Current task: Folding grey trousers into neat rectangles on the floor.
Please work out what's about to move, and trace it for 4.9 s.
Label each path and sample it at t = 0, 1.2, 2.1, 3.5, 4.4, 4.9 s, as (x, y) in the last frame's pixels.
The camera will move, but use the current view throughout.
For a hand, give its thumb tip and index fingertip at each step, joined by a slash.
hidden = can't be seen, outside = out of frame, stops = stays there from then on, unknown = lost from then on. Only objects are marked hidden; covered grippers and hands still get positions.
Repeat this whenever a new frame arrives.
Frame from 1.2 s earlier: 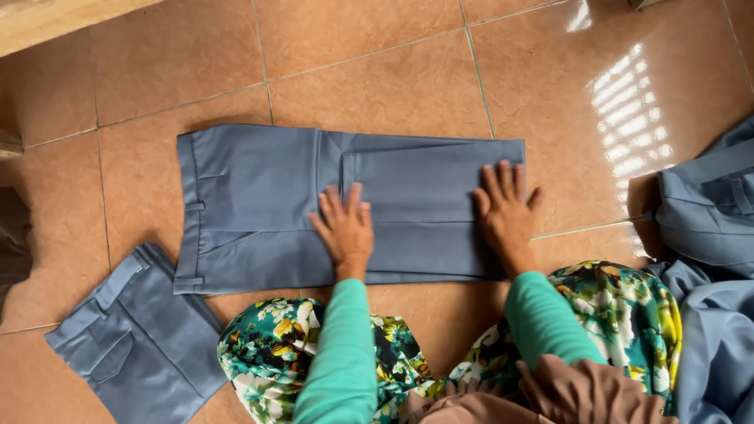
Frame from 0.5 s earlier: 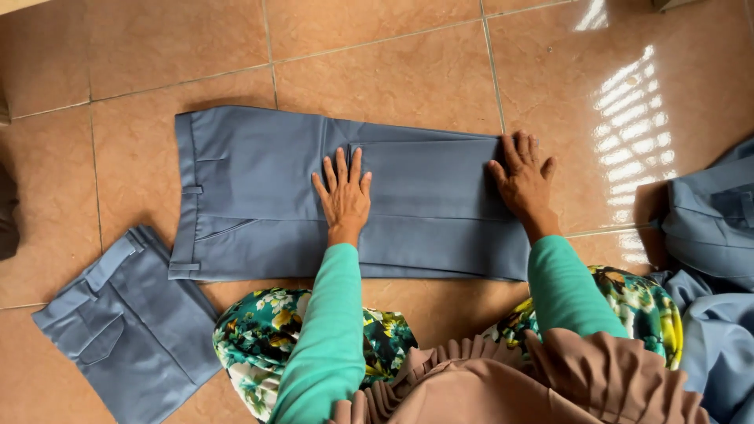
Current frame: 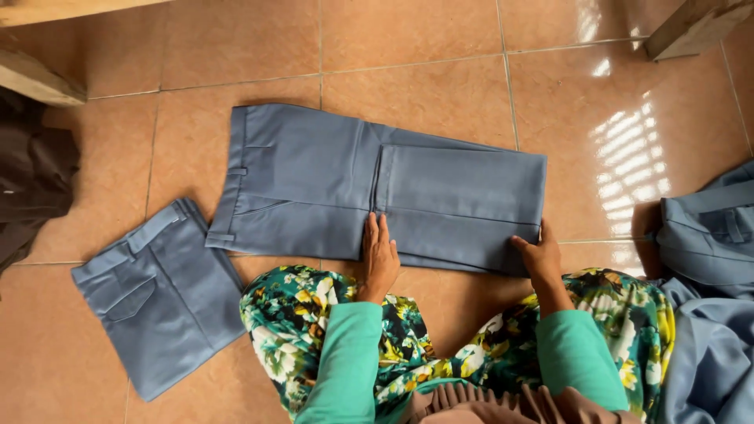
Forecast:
grey trousers: (379, 194) (442, 226) (439, 224) (435, 220) (330, 268) outside
left hand: (391, 241)/(383, 215) (375, 226)/(370, 218) (377, 243)/(349, 220) (412, 275)/(412, 304) (319, 276)/(306, 258) (123, 374)/(110, 371)
right hand: (510, 234)/(537, 213) (478, 238)/(478, 222) (481, 244)/(495, 218) (447, 261)/(442, 265) (456, 179)/(468, 186) (102, 179)/(102, 165)

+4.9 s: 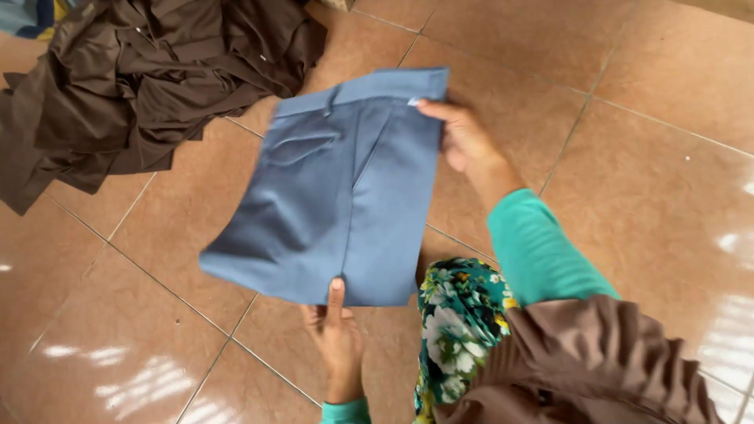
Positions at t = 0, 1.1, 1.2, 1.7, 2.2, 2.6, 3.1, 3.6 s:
grey trousers: (336, 194) (334, 242) (336, 244) (341, 254) (370, 258) (370, 258) hidden hidden
left hand: (335, 283)/(316, 270) (313, 328)/(298, 321) (313, 329)/(292, 326) (394, 237)/(381, 216) (459, 208)/(446, 191) (582, 240)/(571, 216) outside outside
right hand: (415, 106)/(413, 92) (406, 245)/(407, 231) (406, 244)/(406, 231) (433, 216)/(440, 189) (484, 224)/(503, 196) (615, 267)/(646, 246) outside outside

